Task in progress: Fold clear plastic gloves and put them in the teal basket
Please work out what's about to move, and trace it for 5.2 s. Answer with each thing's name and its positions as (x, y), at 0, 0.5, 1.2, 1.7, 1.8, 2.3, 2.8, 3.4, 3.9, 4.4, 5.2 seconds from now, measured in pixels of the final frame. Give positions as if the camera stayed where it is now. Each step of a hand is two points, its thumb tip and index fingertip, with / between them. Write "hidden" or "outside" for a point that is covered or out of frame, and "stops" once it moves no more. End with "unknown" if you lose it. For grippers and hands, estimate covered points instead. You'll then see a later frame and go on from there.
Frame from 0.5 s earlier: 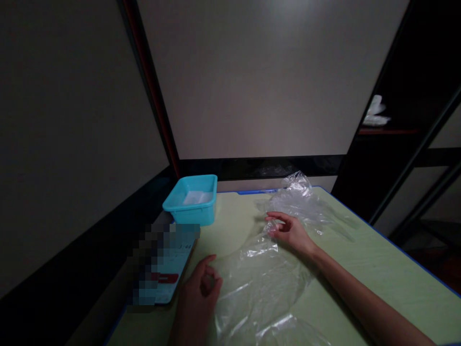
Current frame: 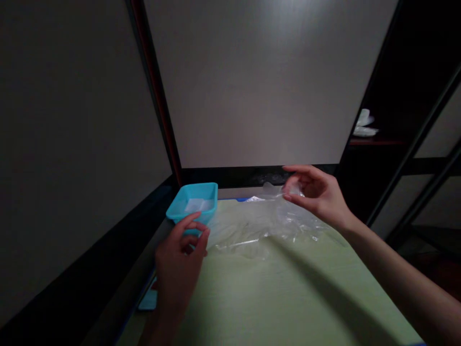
clear plastic glove: (251, 231) (257, 278) (267, 283) (269, 273) (269, 273) (264, 278) (256, 273) (255, 259) (257, 271) (255, 271) (261, 271)
left hand: (210, 229)/(202, 217) (218, 295)/(224, 278) (227, 305)/(236, 287) (228, 299)/(234, 290) (228, 299)/(233, 289) (232, 308)/(243, 289) (228, 296)/(234, 284) (274, 295)/(268, 264) (254, 298)/(249, 268) (235, 296)/(231, 268) (236, 297)/(230, 268)
right hand: (284, 198)/(284, 172) (305, 321)/(289, 315) (283, 253)/(267, 243) (298, 227)/(291, 222) (299, 226)/(293, 221) (278, 262)/(274, 257) (271, 265)/(262, 253) (281, 321)/(262, 253) (280, 325)/(262, 255) (280, 323)/(263, 254) (304, 332)/(287, 257)

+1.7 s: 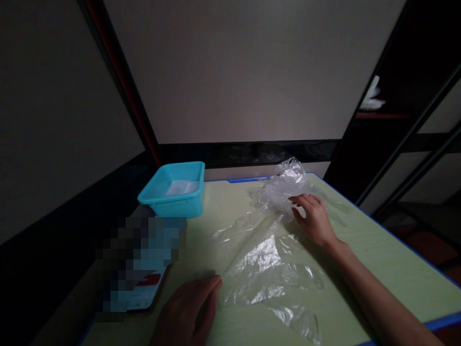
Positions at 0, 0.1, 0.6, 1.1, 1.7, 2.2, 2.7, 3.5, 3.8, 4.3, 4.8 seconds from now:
clear plastic glove: (264, 261) (263, 262) (258, 269) (248, 262) (248, 246) (250, 259) (247, 259) (254, 258) stops
left hand: (215, 296)/(222, 283) (215, 296)/(222, 283) (220, 304)/(233, 282) (214, 292)/(222, 276) (268, 284)/(262, 251) (246, 288)/(240, 256) (224, 287)/(220, 256) (226, 288)/(219, 257) (225, 288)/(219, 256) (226, 288)/(219, 257) (232, 285)/(218, 250)
right hand: (296, 209)/(288, 204) (297, 209)/(291, 203) (274, 250)/(269, 244) (266, 253)/(255, 240) (276, 313)/(255, 239) (275, 317)/(255, 241) (276, 316)/(257, 240) (301, 320)/(283, 242) (302, 321)/(282, 243) (302, 317)/(285, 244) (301, 315)/(284, 243)

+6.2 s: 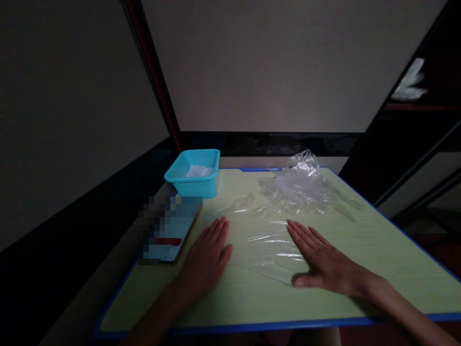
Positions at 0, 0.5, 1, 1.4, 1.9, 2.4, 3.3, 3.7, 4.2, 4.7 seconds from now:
clear plastic glove: (263, 237) (267, 237) (268, 239) (271, 241) (268, 234) (264, 232) (260, 228) stops
left hand: (229, 247)/(229, 225) (238, 251)/(233, 225) (241, 256)/(232, 225) (241, 257)/(238, 225) (245, 277)/(260, 251) (245, 279)/(261, 256) (246, 280)/(260, 267) (246, 280)/(260, 268) (245, 279)/(263, 265) (245, 280)/(264, 263)

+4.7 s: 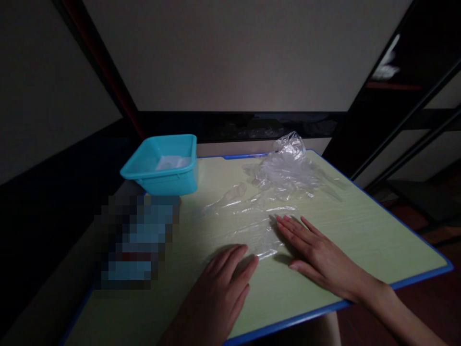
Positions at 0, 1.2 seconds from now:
left hand: (240, 283)/(260, 261) (301, 291)/(274, 241)
right hand: (287, 268)/(276, 226) (278, 271)/(265, 227)

